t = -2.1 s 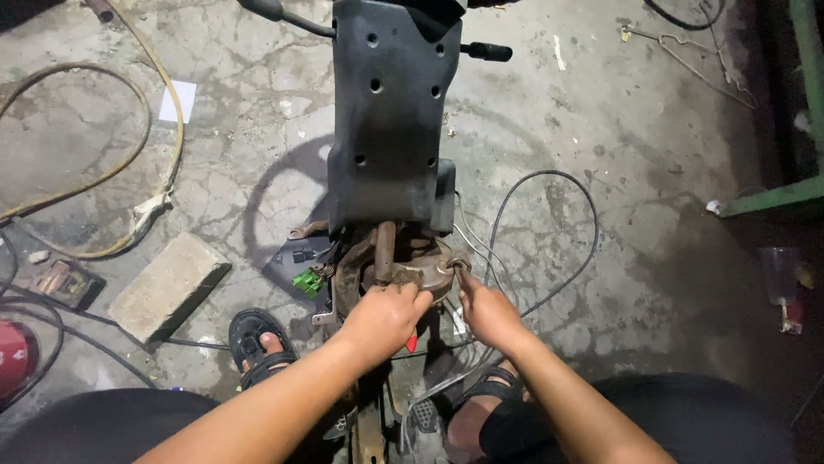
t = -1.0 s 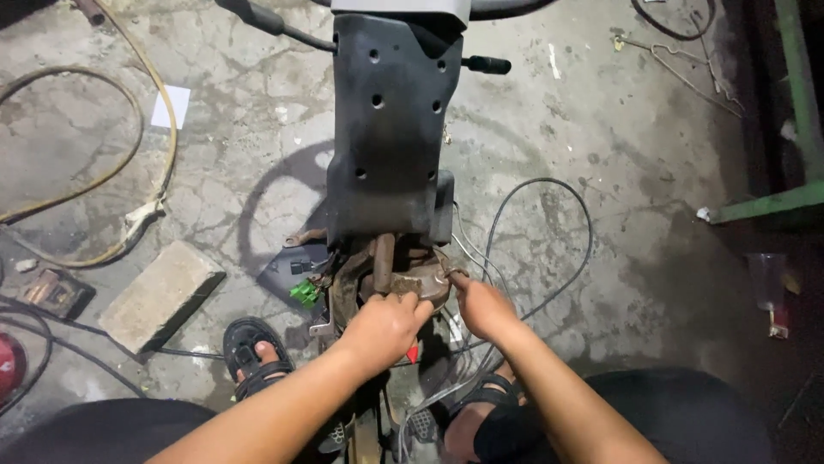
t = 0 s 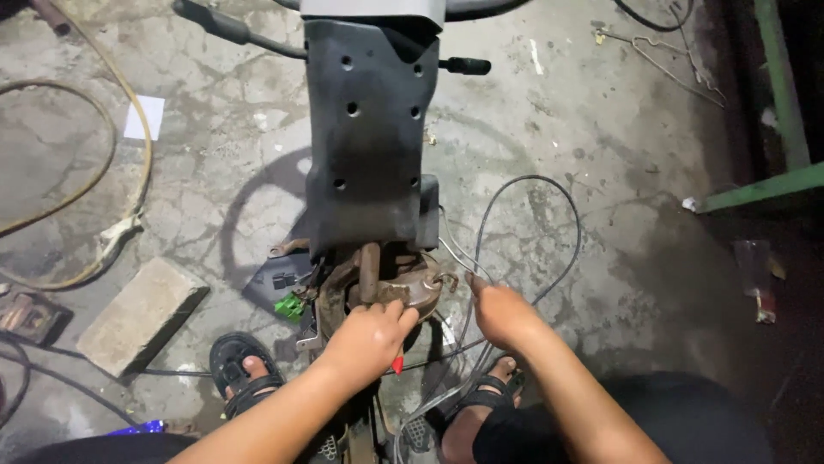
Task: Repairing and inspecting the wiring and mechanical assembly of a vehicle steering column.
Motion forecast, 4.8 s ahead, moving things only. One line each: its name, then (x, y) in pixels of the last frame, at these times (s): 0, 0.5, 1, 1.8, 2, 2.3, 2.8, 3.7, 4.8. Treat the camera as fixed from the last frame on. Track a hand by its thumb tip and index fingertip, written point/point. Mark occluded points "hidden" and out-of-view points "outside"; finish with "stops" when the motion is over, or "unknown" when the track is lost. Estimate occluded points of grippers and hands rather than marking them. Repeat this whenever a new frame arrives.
rusty metal hand tool: (472, 281) (456, 269) (451, 269) (451, 269) (454, 273) (446, 275) (442, 274) (446, 267) (461, 275)
left hand: (388, 334)/(400, 325) (390, 334)/(403, 322) (401, 330)/(406, 308) (402, 334)/(403, 313) (388, 330)/(404, 320) (401, 331)/(402, 315) (398, 332)/(402, 316) (399, 330)/(401, 316) (406, 335)/(406, 310)
right hand: (480, 300)/(468, 274) (460, 287)/(451, 267) (452, 284)/(451, 266) (455, 287)/(448, 270) (459, 288)/(448, 265) (461, 302)/(447, 278) (458, 293)/(443, 278) (455, 286)/(443, 271) (456, 288)/(453, 276)

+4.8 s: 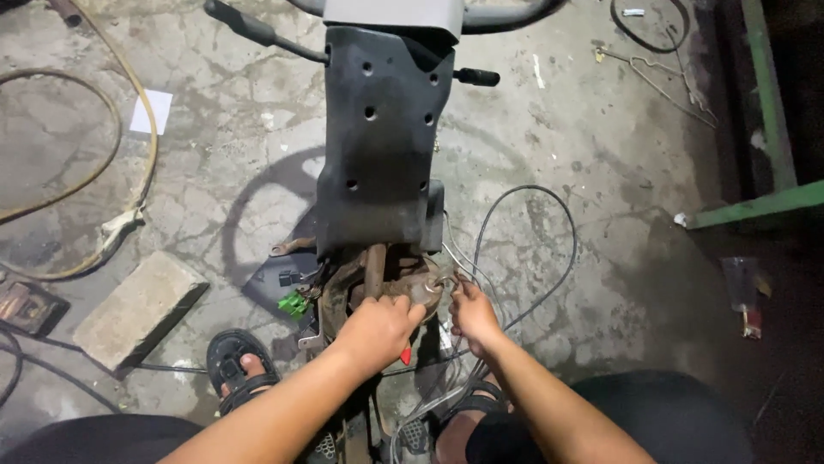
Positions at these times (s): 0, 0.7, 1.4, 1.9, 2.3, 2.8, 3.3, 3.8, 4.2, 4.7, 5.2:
rusty metal hand tool: (461, 280) (458, 291) (459, 291) (459, 284) (430, 290) (441, 276) (446, 274) (440, 269) (444, 269) stops
right hand: (456, 292)/(453, 281) (451, 298)/(454, 288) (451, 303)/(461, 287) (453, 295)/(458, 274) (431, 309)/(425, 288) (443, 287)/(440, 282) (458, 287)/(443, 275) (454, 285)/(437, 274) (456, 288)/(443, 271) (445, 294)/(452, 273) (451, 294)/(446, 273)

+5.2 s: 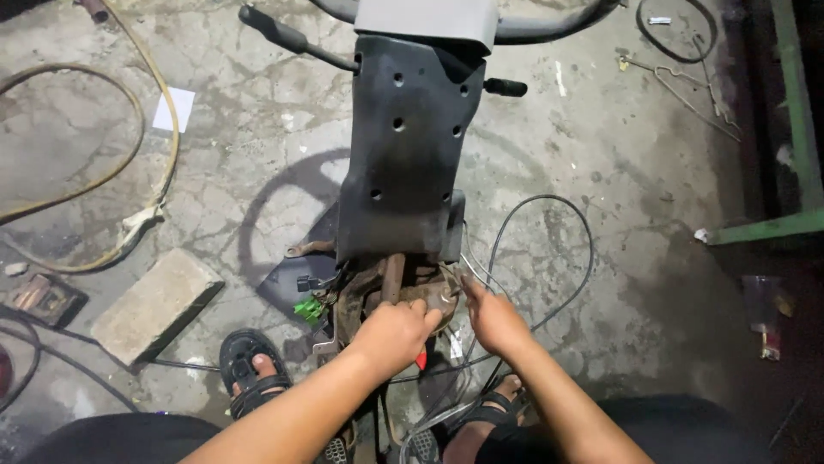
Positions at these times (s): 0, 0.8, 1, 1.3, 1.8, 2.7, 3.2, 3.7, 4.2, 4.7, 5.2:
paintbrush with red-tipped handle: (421, 358) (419, 358) (419, 355) (422, 353) (425, 400) (401, 405) (415, 402) (408, 397) (405, 400) (399, 398) (388, 396)
rusty metal hand tool: (466, 284) (471, 289) (472, 287) (490, 349) (467, 394) (465, 399) (506, 342) (460, 403) (457, 396) (447, 400) outside
bent silver metal tubes: (478, 391) (478, 391) (478, 391) (478, 391) (478, 391) (478, 391) (478, 391) (478, 391) (478, 391) (478, 391) (495, 377)
left hand: (421, 338)/(422, 323) (421, 341)/(423, 321) (421, 340)/(422, 320) (424, 333)/(424, 318) (439, 394)/(438, 368) (409, 405)/(401, 384) (421, 402)/(418, 380) (415, 397)/(417, 373) (409, 402)/(407, 383) (403, 401)/(390, 388) (376, 385)/(395, 382)
right hand: (468, 305)/(462, 283) (475, 301)/(469, 285) (473, 303)/(466, 284) (508, 379)/(484, 345) (478, 424)/(471, 404) (483, 427)/(464, 400) (526, 364)/(499, 333) (483, 422)/(453, 400) (479, 408)/(474, 404) (459, 427)/(447, 397) outside

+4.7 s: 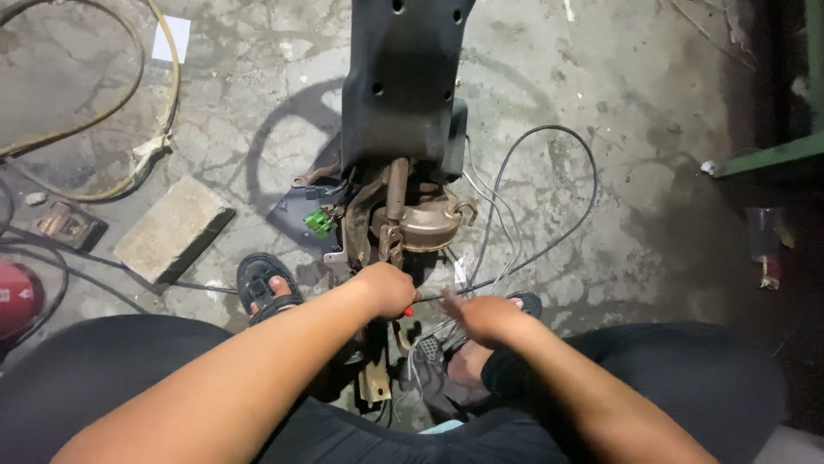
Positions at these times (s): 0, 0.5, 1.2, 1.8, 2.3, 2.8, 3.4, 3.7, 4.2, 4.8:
steering column assembly with wheel and pedals: (403, 134) (405, 135) (402, 132) (400, 135) (399, 136) (401, 137) (400, 139) (400, 139) (402, 143) (440, 153)
paintbrush with red-tipped handle: (407, 311) (396, 306) (377, 345) (382, 384) (374, 402) (364, 412) (363, 401) (363, 400) (363, 406) hidden
rusty metal hand tool: (452, 304) (415, 410) (402, 411) (403, 414) (427, 428) (446, 434) (452, 369) (456, 326) (465, 229) (487, 95)
bent silver metal tubes: (496, 281) (496, 288) (502, 280) (509, 278) (514, 272) (519, 261) (523, 254) (526, 242) (491, 164) (465, 181)
left hand: (411, 313)/(398, 302) (385, 295)/(403, 295) (392, 345)/(404, 332) (385, 384)/(390, 370) (376, 393)/(392, 382) (384, 401)/(406, 382) (387, 387)/(403, 376) (388, 388)/(403, 376) (390, 399)/(406, 376) (376, 358)/(392, 345)
right hand: (463, 326)/(452, 304) (424, 399)/(411, 387) (409, 414)/(413, 401) (414, 417)/(412, 407) (439, 434)/(434, 427) (440, 447)/(456, 441) (445, 437)/(436, 435) (447, 417)/(463, 417) (399, 239)/(443, 262) (435, 100)/(462, 130)

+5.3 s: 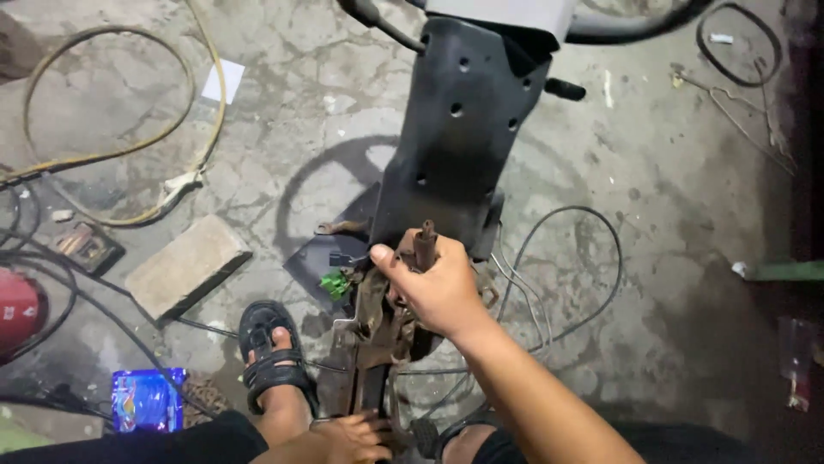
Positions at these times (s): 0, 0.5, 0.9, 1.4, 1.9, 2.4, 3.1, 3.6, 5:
paintbrush with red-tipped handle: hidden outside (375, 462) (398, 418) (364, 319) (363, 293) (409, 342) (422, 332) (363, 330)
rusty metal hand tool: (425, 247) (477, 295) (546, 316) (497, 322) (440, 330) (457, 322) (462, 296) hidden (430, 296)
bent silver metal tubes: (532, 307) (535, 352) (500, 381) (500, 381) (530, 395) (523, 376) (516, 365) (508, 364) (515, 365)
left hand: (342, 383)/(367, 397) (359, 463)/(369, 452) outside/(388, 450) (407, 434)/(395, 422) (386, 326)/(395, 307) (389, 296)/(401, 279) (422, 330)/(415, 329) (435, 325)/(436, 312) (382, 317)/(371, 317)
right hand: (374, 246)/(404, 281) (514, 276)/(456, 273) (523, 326)/(535, 321) (498, 352)/(496, 333) (436, 349)/(428, 332) (449, 339)/(444, 319) (463, 326)/(455, 307) (446, 331)/(442, 314) (427, 313)/(422, 303)

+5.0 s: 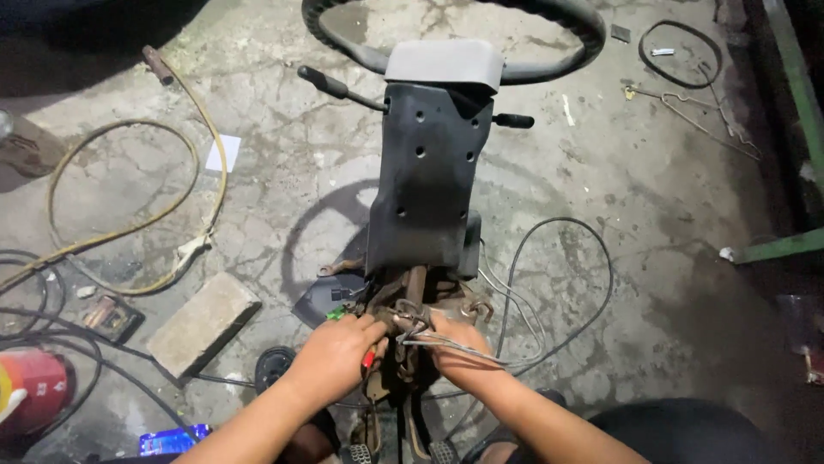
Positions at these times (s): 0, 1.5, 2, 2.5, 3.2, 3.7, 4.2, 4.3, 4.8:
paintbrush with red-tipped handle: (369, 356) (396, 348) (372, 298) (380, 315) (374, 310) (392, 305) (400, 309) (400, 306) (404, 340)
rusty metal hand tool: (430, 318) (468, 318) (450, 348) (442, 319) (424, 316) (493, 352) (515, 348) (491, 354) (498, 351)
bent silver metal tubes: (502, 362) (504, 361) (503, 362) (506, 363) (506, 363) (471, 353) (497, 366) (519, 367) (540, 360)
left hand: (385, 341)/(376, 343) (422, 348)/(409, 341) (390, 304)/(396, 293) (393, 312)/(388, 317) (389, 304)/(377, 315) (401, 291)/(413, 292) (385, 289)/(422, 295) (390, 295)/(424, 300) (398, 315)/(426, 339)
right hand: (429, 335)/(424, 327) (470, 343)/(458, 309) (452, 357)/(448, 342) (440, 330)/(434, 307) (417, 310)/(419, 339) (502, 363)/(494, 328) (513, 363)/(505, 335) (495, 373)/(489, 341) (501, 375)/(491, 348)

